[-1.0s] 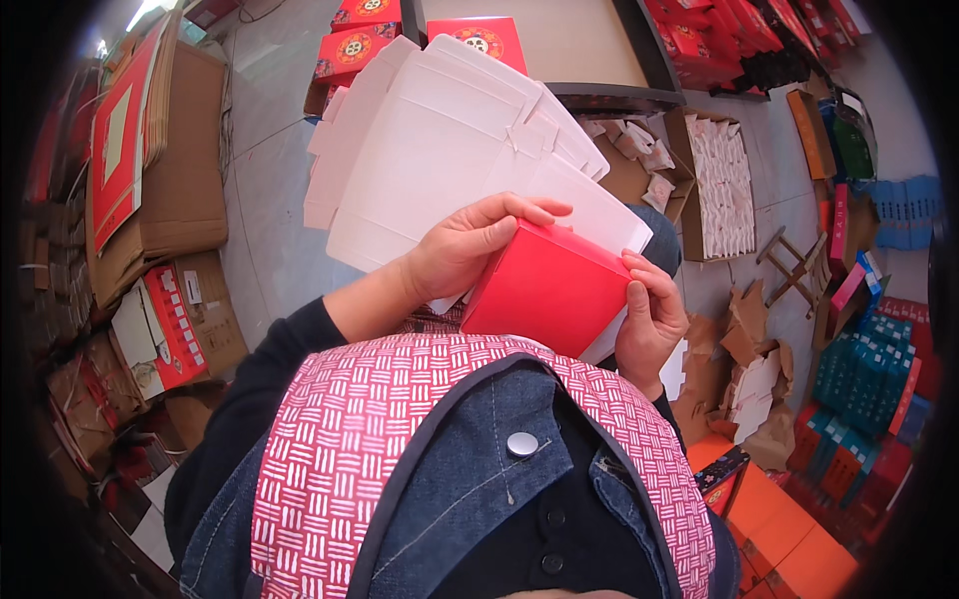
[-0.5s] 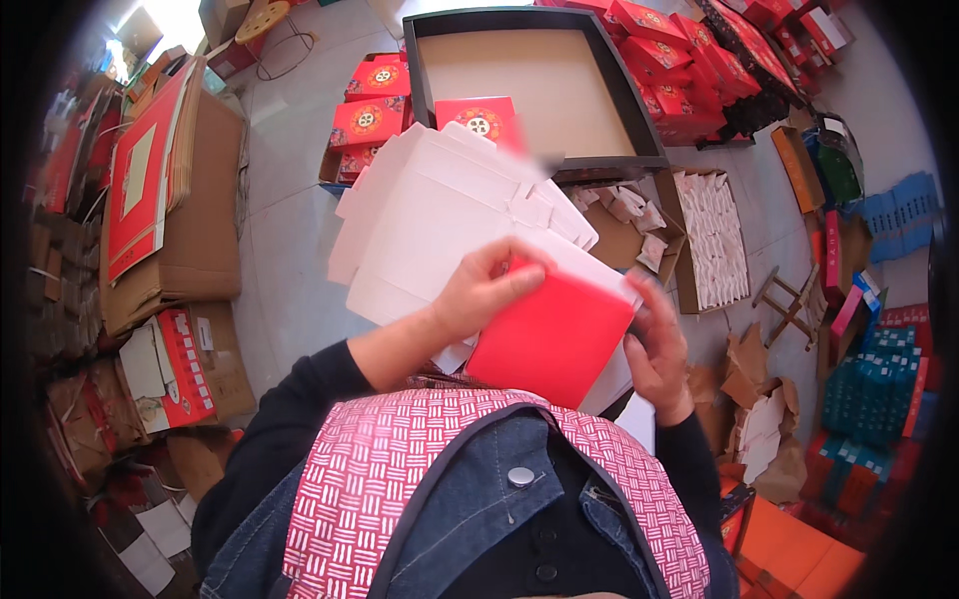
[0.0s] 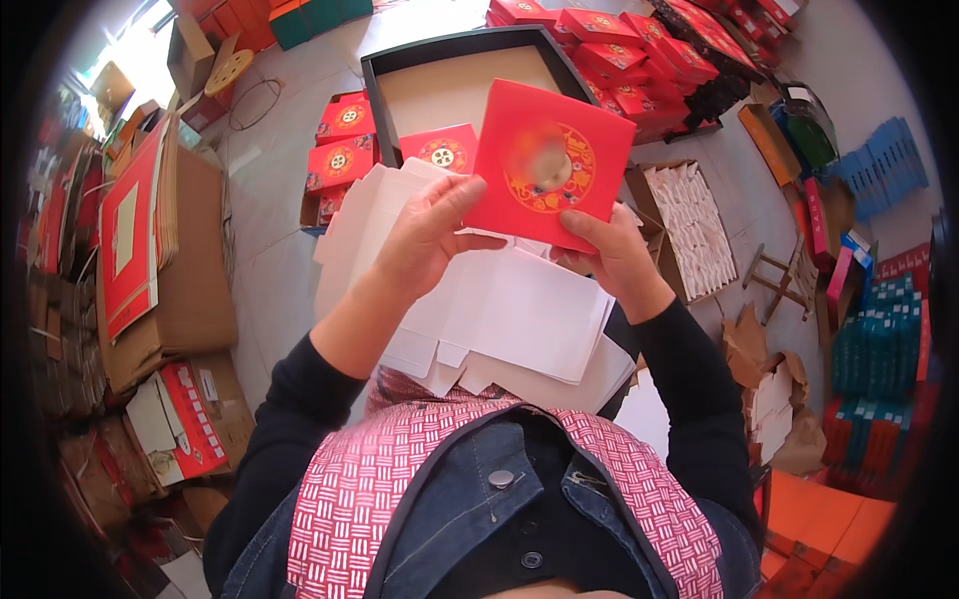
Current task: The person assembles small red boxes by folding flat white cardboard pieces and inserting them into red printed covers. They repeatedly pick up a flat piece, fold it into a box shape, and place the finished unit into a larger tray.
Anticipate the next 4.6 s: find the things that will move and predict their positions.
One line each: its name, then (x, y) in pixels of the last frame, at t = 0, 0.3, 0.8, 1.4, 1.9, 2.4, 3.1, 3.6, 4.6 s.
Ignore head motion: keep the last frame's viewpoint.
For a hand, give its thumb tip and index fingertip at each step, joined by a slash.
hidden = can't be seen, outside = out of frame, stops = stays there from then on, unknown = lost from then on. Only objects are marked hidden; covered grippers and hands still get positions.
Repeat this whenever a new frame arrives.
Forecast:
red printed gift box: (550, 165) (538, 157) (500, 78) (419, 119) (432, 104) stops
red and white cardboard box blank: (479, 297) (479, 297) (479, 297) (479, 297) (479, 297) (479, 297) (479, 297) (479, 297) (490, 279)
small white wrapped packet: hidden hidden hidden hidden hidden hidden (663, 248) (582, 380) (582, 380)
left hand: (465, 171)/(494, 186) (493, 177)/(494, 173) (492, 28)/(467, 12) (397, 119)/(368, 105) (353, 123)/(362, 102) (465, 311)/(475, 266) (511, 304)/(533, 259) (380, 234)/(369, 204) (315, 249)/(373, 247)
right hand: (564, 217)/(556, 204) (565, 187)/(560, 175) (523, 65)/(517, 32) (437, 114)/(452, 99) (617, 181)/(608, 192) (539, 225)/(546, 226) (670, 270)/(671, 272) (630, 406)/(621, 401) (382, 281)/(413, 287)

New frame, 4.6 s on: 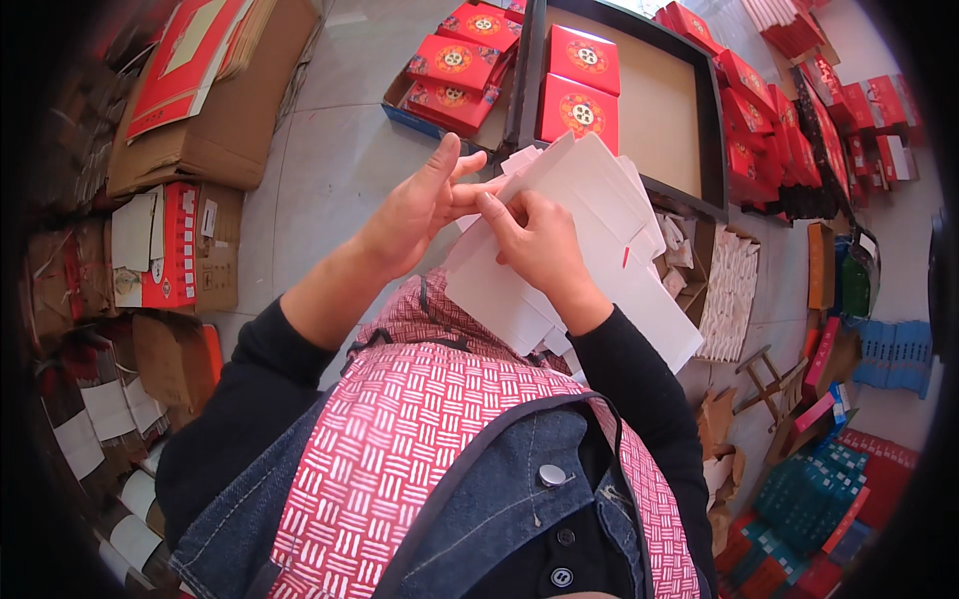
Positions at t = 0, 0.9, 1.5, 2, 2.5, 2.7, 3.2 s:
red and white cardboard box blank: (577, 252) (653, 256) (725, 184) (659, 254) (599, 286) (588, 304) (588, 302)
left hand: (442, 132)/(485, 161) (621, 154)/(651, 130) (672, 227)/(711, 228) (698, 301)/(798, 252) (612, 280)/(628, 256) (615, 284)/(628, 256) (607, 283)/(623, 252)
right hand: (482, 200)/(503, 221) (752, 178)/(781, 171) (851, 190)/(843, 185) (696, 228)/(699, 219) (708, 282)/(707, 241) (674, 299)/(659, 276) (661, 264)/(652, 237)

